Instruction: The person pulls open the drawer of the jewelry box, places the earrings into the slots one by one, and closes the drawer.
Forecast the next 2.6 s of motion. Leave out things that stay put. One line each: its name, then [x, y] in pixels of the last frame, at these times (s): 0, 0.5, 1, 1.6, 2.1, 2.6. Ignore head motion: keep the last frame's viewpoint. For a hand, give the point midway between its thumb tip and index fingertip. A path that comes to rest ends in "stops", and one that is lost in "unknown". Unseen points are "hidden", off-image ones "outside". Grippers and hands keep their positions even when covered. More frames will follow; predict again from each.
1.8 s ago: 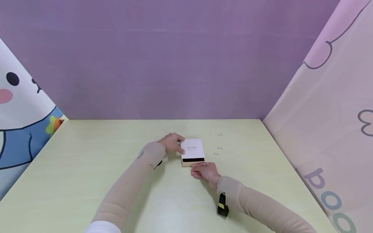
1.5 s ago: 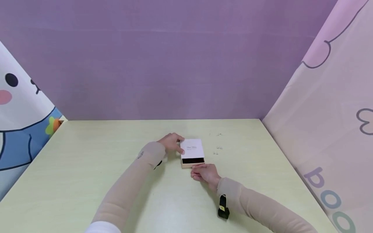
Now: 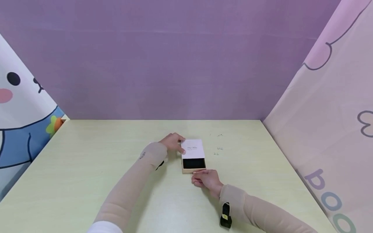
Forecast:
right hand: [192, 175] [192, 177] [192, 176] [192, 176] [193, 178] [208, 163]

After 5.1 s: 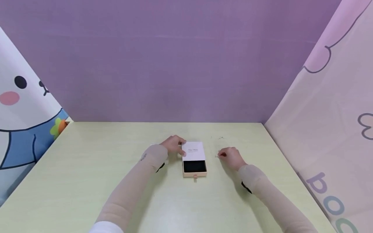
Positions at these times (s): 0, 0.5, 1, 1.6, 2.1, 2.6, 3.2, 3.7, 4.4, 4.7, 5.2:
small silver star earring: [219, 155] [219, 153] [211, 153] [204, 156] [196, 163] [191, 166] stops
right hand: [218, 157] [218, 155] [212, 155] [204, 159] [196, 165] [191, 167] [190, 168] [189, 167] [189, 168] [189, 167] [193, 162]

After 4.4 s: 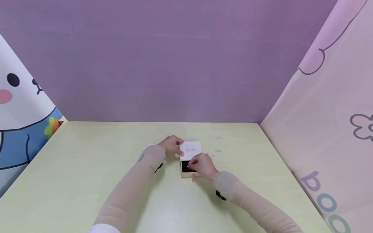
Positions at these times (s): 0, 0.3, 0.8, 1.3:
right hand: [188, 167] [188, 167] [191, 162] [202, 154]

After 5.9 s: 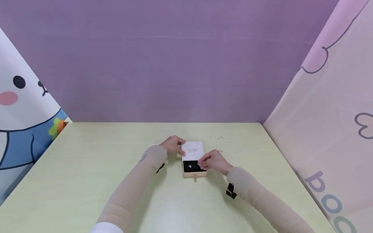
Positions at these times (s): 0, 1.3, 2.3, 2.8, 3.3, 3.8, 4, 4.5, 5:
right hand: [198, 165] [197, 167] [196, 163] [201, 163] [198, 179] [194, 177] stops

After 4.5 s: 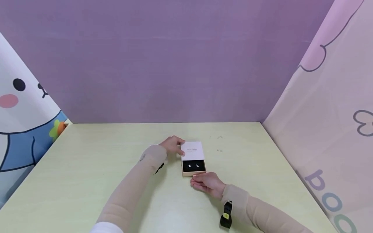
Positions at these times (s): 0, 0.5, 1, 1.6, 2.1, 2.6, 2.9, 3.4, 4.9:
right hand: [191, 178] [191, 176] [191, 174] [190, 171] [190, 169] [190, 167] [190, 166] [190, 166] [180, 176]

